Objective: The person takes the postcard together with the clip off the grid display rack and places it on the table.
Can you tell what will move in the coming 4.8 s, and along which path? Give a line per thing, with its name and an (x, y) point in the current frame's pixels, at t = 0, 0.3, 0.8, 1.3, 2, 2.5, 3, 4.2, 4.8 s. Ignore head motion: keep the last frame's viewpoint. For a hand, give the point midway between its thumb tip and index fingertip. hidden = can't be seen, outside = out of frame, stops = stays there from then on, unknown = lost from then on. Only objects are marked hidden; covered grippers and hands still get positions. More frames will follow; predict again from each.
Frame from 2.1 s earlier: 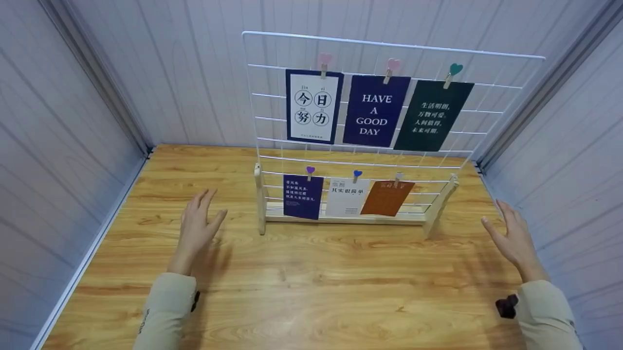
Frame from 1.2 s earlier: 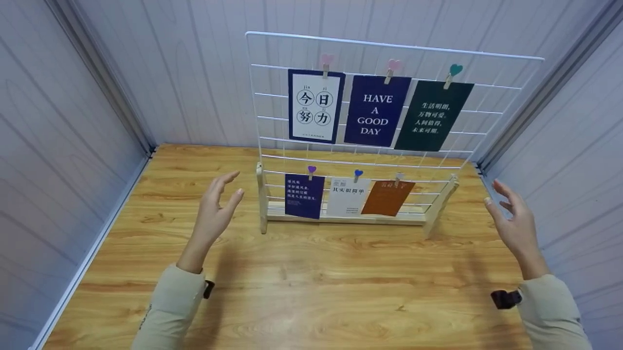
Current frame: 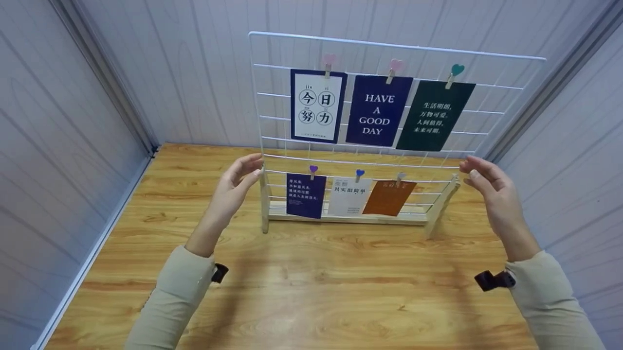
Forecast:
left hand: (257, 161) (260, 156) (264, 145) (271, 146) (276, 138) (279, 132) (284, 130) (290, 133) (293, 135)
right hand: (466, 164) (455, 152) (436, 135) (401, 127) (362, 108) (353, 86) (343, 69) (326, 62) (325, 60)

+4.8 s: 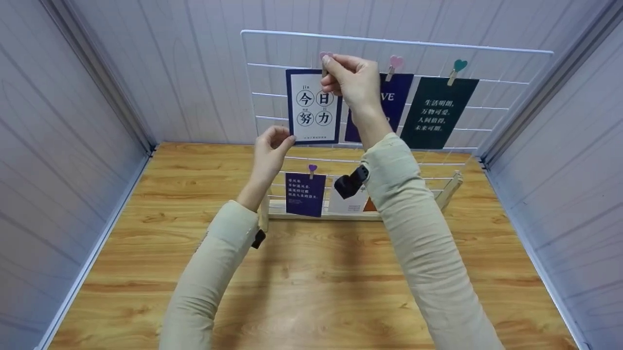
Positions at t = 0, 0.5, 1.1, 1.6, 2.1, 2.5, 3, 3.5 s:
white postcard with blue border: (314, 107) (315, 108) (314, 109) (314, 110) (310, 113) (305, 117) (299, 127) (293, 135)
pink heart clip: (325, 63) (325, 63) (325, 63) (327, 63) (322, 60) (324, 71) (340, 98) (361, 119)
left hand: (290, 135) (289, 135) (289, 137) (289, 138) (286, 140) (282, 144) (275, 154) (269, 162)
right hand: (323, 57) (321, 56) (320, 53) (321, 51) (317, 49) (319, 62) (335, 90) (358, 112)

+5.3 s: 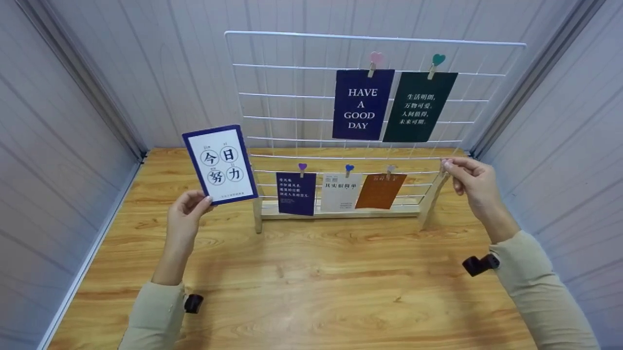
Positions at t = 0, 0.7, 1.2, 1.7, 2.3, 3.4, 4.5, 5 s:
white postcard with blue border: (221, 165) (203, 181) (192, 202) (183, 221) (176, 236) (169, 253) (165, 262) (163, 264)
pink heart clip: (445, 166) (482, 184) (486, 205) (490, 221) (489, 235) (501, 257) (505, 261) (500, 257)
left hand: (207, 194) (187, 211) (176, 230) (166, 247) (160, 261) (150, 279) (143, 288) (140, 289)
right hand: (441, 161) (480, 179) (485, 201) (487, 215) (484, 230) (493, 253) (503, 257) (500, 253)

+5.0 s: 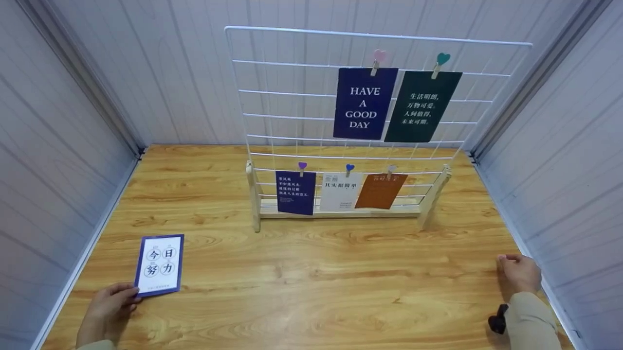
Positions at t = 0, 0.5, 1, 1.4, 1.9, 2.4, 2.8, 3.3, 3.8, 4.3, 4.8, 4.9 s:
left hand: (137, 288) (136, 286) (133, 283) (128, 282) (128, 282) (132, 244) (157, 211) (200, 182) (237, 165) (266, 153) (282, 150) (285, 150)
right hand: (500, 255) (498, 251) (495, 252) (496, 253) (504, 237) (509, 214) (518, 201) (519, 180) (513, 157) (505, 141) (480, 134) (474, 134)

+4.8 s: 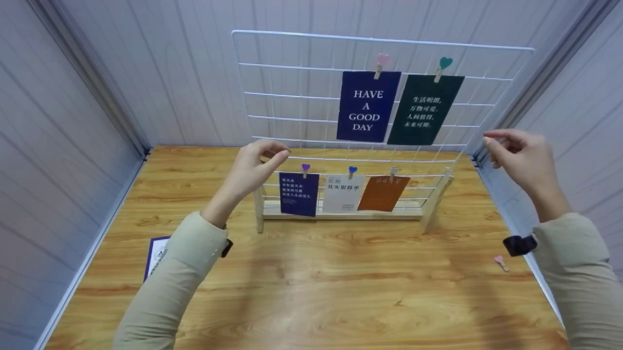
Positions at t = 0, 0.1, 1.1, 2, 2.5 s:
left hand: (286, 151) (289, 151) (312, 137) (328, 127) (329, 129)
right hand: (482, 137) (476, 137) (442, 122) (420, 102) (401, 85)

